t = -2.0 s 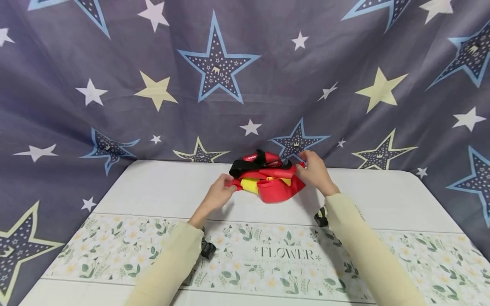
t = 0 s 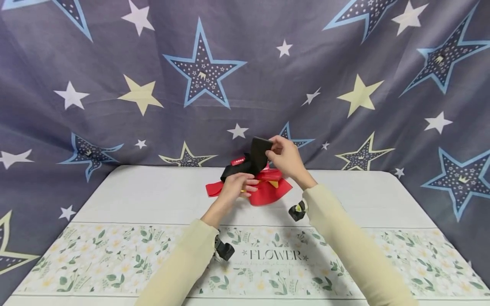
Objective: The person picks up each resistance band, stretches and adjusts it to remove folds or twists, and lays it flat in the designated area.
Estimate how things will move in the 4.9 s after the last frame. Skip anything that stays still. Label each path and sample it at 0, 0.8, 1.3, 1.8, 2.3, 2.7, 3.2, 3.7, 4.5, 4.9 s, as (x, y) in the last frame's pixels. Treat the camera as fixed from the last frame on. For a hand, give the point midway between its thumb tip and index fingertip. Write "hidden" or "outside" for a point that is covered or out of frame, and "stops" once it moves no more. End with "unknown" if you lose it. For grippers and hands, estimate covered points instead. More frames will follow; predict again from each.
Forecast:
black resistance band: (253, 160) (249, 187) (249, 194) (249, 221) (251, 234) (252, 238) (257, 226) (245, 218) (228, 223) (210, 233)
left hand: (247, 175) (244, 193) (245, 198) (236, 190) (230, 190) (225, 184) (206, 191) (187, 214) (188, 262) (180, 291)
right hand: (262, 149) (258, 211) (261, 217) (261, 241) (266, 265) (273, 277) (295, 252) (290, 212) (249, 169) (223, 172)

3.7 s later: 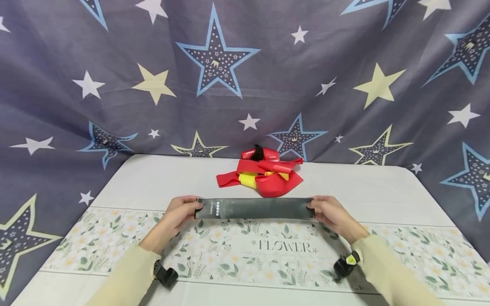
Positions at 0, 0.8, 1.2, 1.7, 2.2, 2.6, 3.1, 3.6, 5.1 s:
black resistance band: (255, 208) (238, 212) (220, 220) (208, 233) (207, 236) stops
red resistance band: (245, 168) (245, 168) (245, 168) (245, 168) (245, 168) (245, 168) (245, 168) (245, 168) (258, 163)
left hand: (198, 202) (198, 248) (191, 274) (180, 297) (182, 292) (185, 261) (197, 215) (211, 180) (252, 155)
right hand: (300, 204) (259, 160) (234, 162) (214, 178) (222, 179) (224, 179) (230, 179) (246, 186) (252, 165)

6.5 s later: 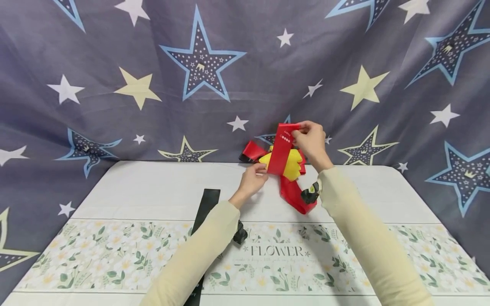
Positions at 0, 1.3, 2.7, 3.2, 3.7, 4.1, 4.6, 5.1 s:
red resistance band: (281, 150) (277, 139) (263, 176) (258, 201) (246, 225) (238, 239) (229, 248) (228, 257)
left hand: (262, 171) (264, 178) (212, 173) (215, 167) (224, 169) (233, 176) (235, 188) (234, 186)
right hand: (288, 129) (281, 97) (308, 167) (294, 211) (264, 260) (236, 293) outside (235, 300)

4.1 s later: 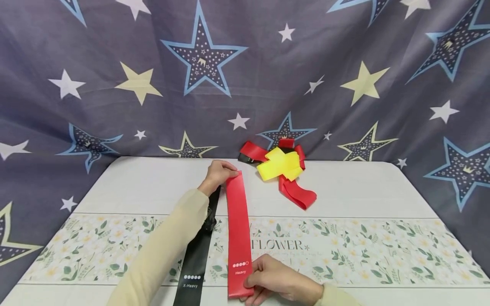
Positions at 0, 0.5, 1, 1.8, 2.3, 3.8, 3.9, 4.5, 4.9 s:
red resistance band: (239, 232) (230, 240) (229, 248) stops
red resistance band: (296, 192) (296, 192) (296, 192) (296, 192) (296, 193) (285, 173) (283, 174) (274, 169) (270, 172)
left hand: (233, 172) (236, 183) (235, 181) (265, 188) (290, 203) (275, 151) (274, 149) (270, 143) (267, 140)
right hand: (236, 285) (225, 299) (236, 291) (296, 211) (308, 202) (286, 158) (284, 157) (272, 170) (263, 181)

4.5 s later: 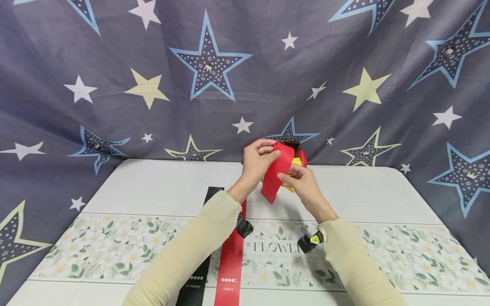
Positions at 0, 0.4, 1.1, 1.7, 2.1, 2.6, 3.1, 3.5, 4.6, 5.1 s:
red resistance band: (276, 172) (273, 175) (263, 191) (262, 202) (274, 200) (281, 196) (285, 195) (285, 197) (278, 206) (274, 215)
left hand: (273, 146) (270, 143) (244, 149) (231, 151) (228, 157) (226, 175) (229, 188) (228, 192) (231, 228) (243, 266)
right hand: (275, 173) (266, 184) (263, 224) (274, 244) (301, 232) (321, 211) (327, 195) (325, 189) (311, 170) (290, 167)

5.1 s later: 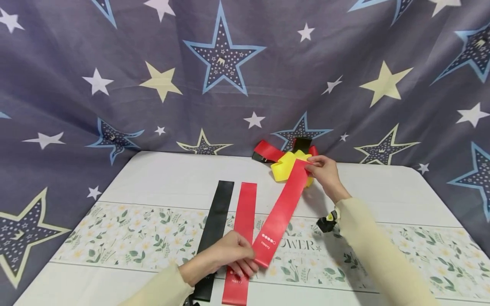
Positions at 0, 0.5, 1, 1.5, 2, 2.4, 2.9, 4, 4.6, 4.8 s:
red resistance band: (284, 211) (275, 227) (271, 236) stops
yellow resistance band: (289, 167) (289, 167) (289, 167) (289, 167) (289, 167) (289, 167) (289, 167) (299, 155) (294, 167) (292, 173)
left hand: (252, 259) (261, 290) (263, 297) (262, 297) (259, 289) (258, 263) (260, 219) (278, 171) (279, 161) (278, 164)
right hand: (301, 163) (276, 170) (267, 180) (268, 182) (286, 174) (301, 168) (312, 164) (311, 143) (293, 153) (289, 162)

